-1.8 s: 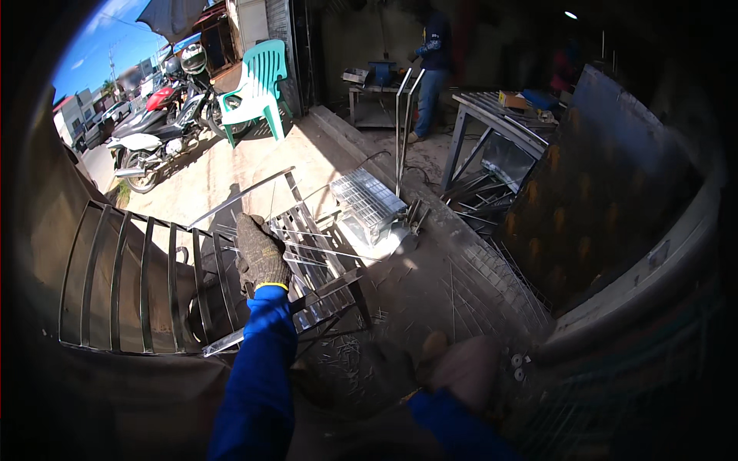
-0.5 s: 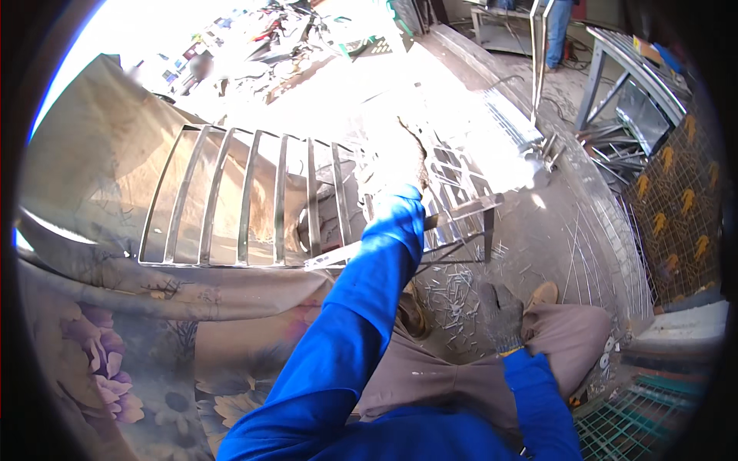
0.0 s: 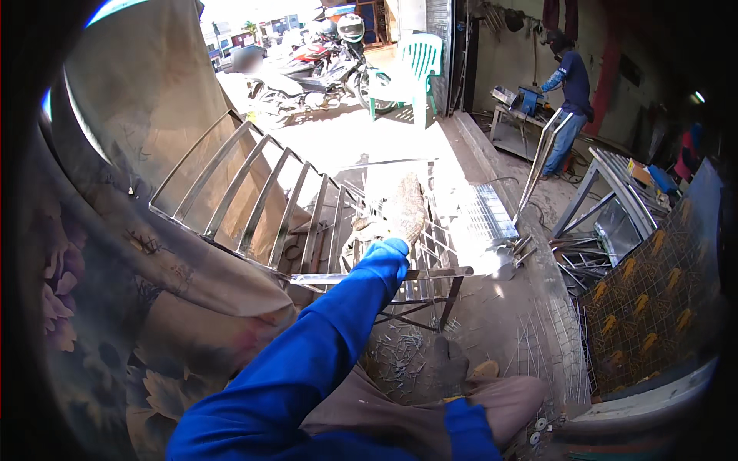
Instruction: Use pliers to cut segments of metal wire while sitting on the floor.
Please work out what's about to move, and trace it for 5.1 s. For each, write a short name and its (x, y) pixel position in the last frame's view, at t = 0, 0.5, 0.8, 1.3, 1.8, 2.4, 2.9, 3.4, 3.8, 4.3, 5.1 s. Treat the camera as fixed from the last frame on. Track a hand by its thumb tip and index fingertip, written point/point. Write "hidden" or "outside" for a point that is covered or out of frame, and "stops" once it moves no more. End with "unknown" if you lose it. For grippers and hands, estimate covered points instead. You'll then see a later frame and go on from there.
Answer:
left hand: (407, 199)/(410, 211) (405, 166)/(415, 182) (406, 167)/(416, 183) (407, 175)/(411, 188) (409, 164)/(415, 182) (417, 165)/(421, 183) (417, 165)/(420, 184) (419, 167)/(422, 187) (419, 165)/(422, 186) (422, 158)/(425, 180) (418, 156)/(428, 170)
right hand: (441, 341)/(439, 348) (439, 341)/(438, 346) (436, 342)/(435, 346) (436, 343)/(435, 345) (439, 337)/(433, 340) (432, 339)/(431, 340) (431, 339)/(428, 345) (432, 340)/(430, 343) (431, 340)/(431, 344) (433, 336)/(431, 342) (427, 331)/(425, 335)

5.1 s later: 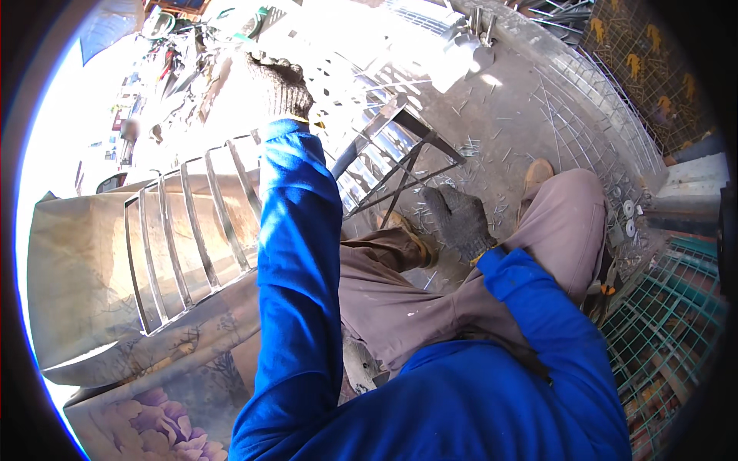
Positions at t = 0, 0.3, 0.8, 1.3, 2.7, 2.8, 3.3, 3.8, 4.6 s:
thin straight metal wire: hidden hidden hidden hidden (321, 188) (324, 199) (302, 263) (312, 295) (303, 298)
left hand: (242, 56)/(264, 55) (236, 51)/(257, 54) (238, 50)/(253, 64) (241, 41)/(255, 47) (157, 132)/(160, 149) (147, 154)/(153, 181) (88, 249)/(109, 279) (61, 318)/(85, 345) (62, 338)/(98, 371)
right hand: (426, 196)/(430, 198) (427, 192)/(432, 194) (423, 191)/(429, 195) (422, 183)/(426, 190) (426, 222)/(429, 217) (426, 223)/(430, 218) (406, 265)/(406, 271) (400, 278)/(410, 286) (402, 271)/(412, 281)

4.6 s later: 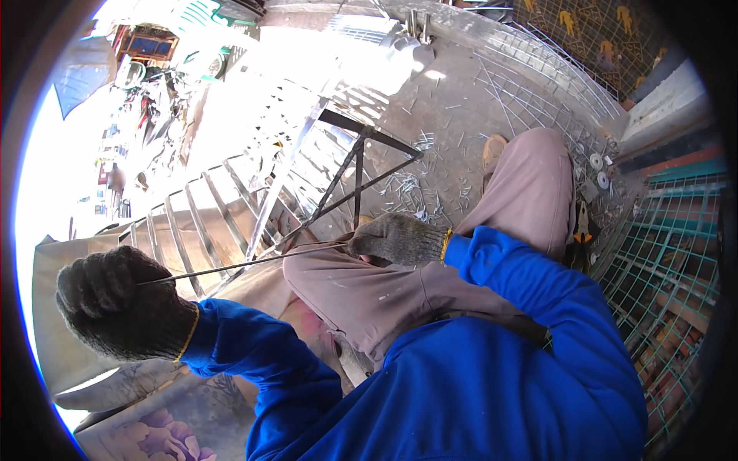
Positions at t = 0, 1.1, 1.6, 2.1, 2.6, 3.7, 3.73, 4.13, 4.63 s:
thin straight metal wire: (248, 263) (251, 256) (253, 251) (256, 254) (258, 259) (265, 231) (265, 232) (266, 227) (269, 219)
left hand: (63, 287)/(86, 318) (82, 295)/(96, 317) (77, 288)/(97, 315) (76, 294)/(101, 326) (80, 307)/(106, 337) (112, 277)/(127, 285) (113, 276)/(126, 283) (127, 269)/(120, 250) (121, 269)/(131, 260)
right hand: (352, 249)/(368, 261) (366, 237)/(359, 232) (365, 228)/(365, 233) (374, 228)/(366, 230) (377, 231)/(374, 232) (364, 212)/(380, 206) (363, 214)/(381, 208) (360, 223)/(376, 216) (363, 204)/(377, 198)

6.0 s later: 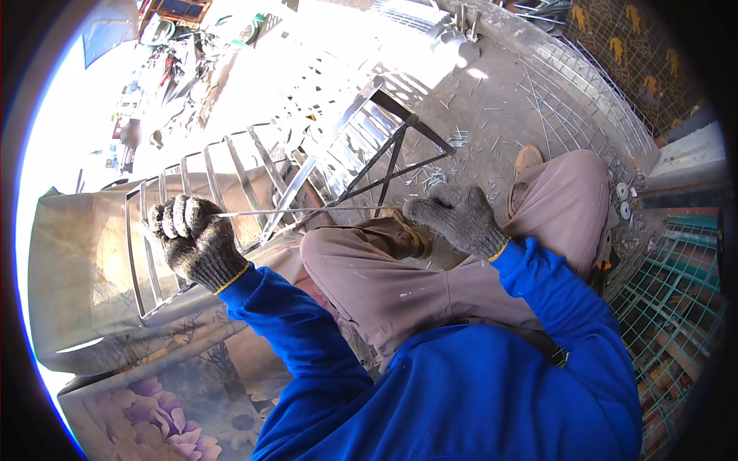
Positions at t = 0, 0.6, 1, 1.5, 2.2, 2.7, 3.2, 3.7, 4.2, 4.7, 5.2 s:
thin straight metal wire: (314, 210) (314, 208) (317, 212) (302, 210) (337, 203) (340, 200) (343, 199) (347, 185) (355, 195) (470, 173) (442, 188)
left hand: (151, 214)/(165, 240) (137, 233)/(156, 241) (156, 204)/(170, 215) (141, 214)/(156, 235) (209, 182)/(220, 187) (215, 179)/(219, 195) (222, 185)/(225, 193) (231, 164)/(233, 160) (203, 212)/(187, 185) (354, 219)/(371, 198) (408, 264)/(419, 260)
right hand: (411, 212)/(427, 210) (438, 155)/(430, 168) (400, 215)/(405, 229) (404, 216)/(409, 210) (399, 216)/(405, 215) (402, 212)/(408, 210) (402, 212)/(409, 212) (407, 203)/(414, 200) (409, 210)/(411, 194) (476, 232)/(473, 215) (475, 179)/(479, 162)

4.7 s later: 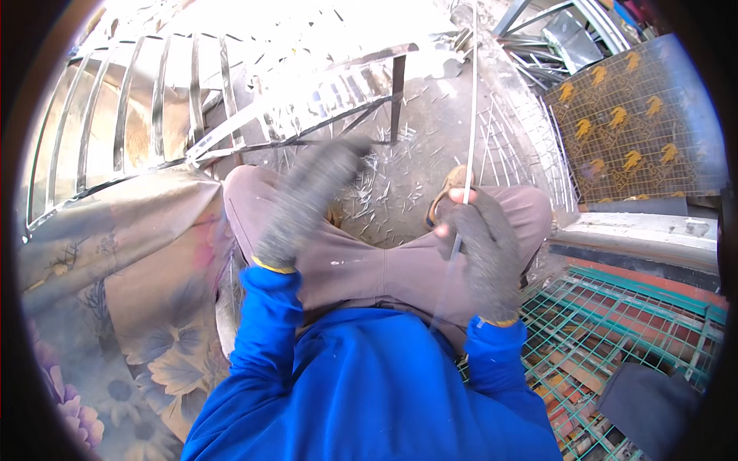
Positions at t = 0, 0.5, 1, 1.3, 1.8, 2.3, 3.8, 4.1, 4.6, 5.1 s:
thin straight metal wire: (470, 161) (418, 166) (334, 181) (323, 178) (291, 200) (308, 212) (328, 210) (327, 211) (324, 237) (333, 229)
left hand: (340, 158)/(356, 145) (360, 228)/(366, 228) (191, 174)/(212, 154) (208, 163)/(222, 135) (186, 161)/(201, 138) (170, 163)/(184, 176) (188, 128)/(192, 165) (190, 134)/(193, 169) (164, 164)/(170, 193) (164, 162)/(171, 184)
right hand: (459, 214)/(454, 198) (465, 169)/(471, 157) (462, 206)/(465, 191) (414, 242)/(417, 232) (404, 253)/(406, 243) (389, 249)/(394, 241) (398, 256)/(401, 251) (395, 256)/(400, 253) (407, 258)/(408, 244) (408, 262)/(408, 249)

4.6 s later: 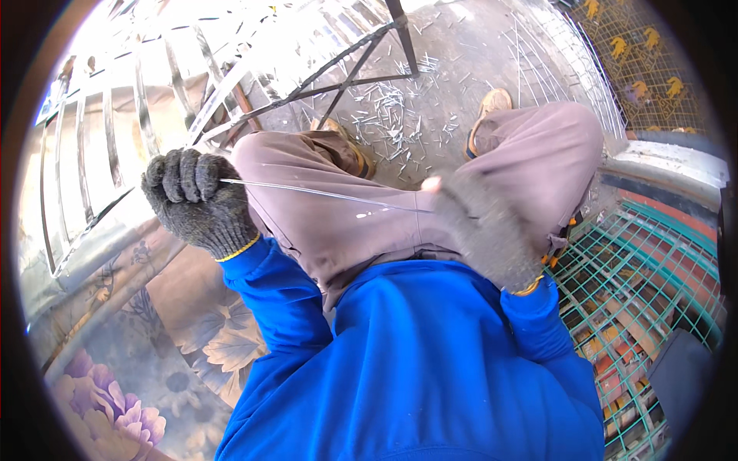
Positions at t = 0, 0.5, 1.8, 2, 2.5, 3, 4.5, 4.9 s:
thin straight metal wire: (332, 195) (342, 183) (340, 173) (341, 173) (340, 172) (337, 160) (334, 168) (336, 170)
left hand: (147, 169)/(160, 194) (146, 167)/(158, 185) (151, 129)/(180, 164) (152, 123)/(179, 157) (164, 104)/(184, 145) (161, 100)/(176, 133) (151, 129)/(181, 166) (156, 131)/(186, 167)
right hand: (441, 203)/(440, 186) (443, 207)/(443, 190) (412, 199)/(421, 194) (409, 201)/(418, 196) (405, 205)/(418, 203) (410, 197)/(418, 188) (403, 197)/(415, 198) (401, 200)/(419, 205)

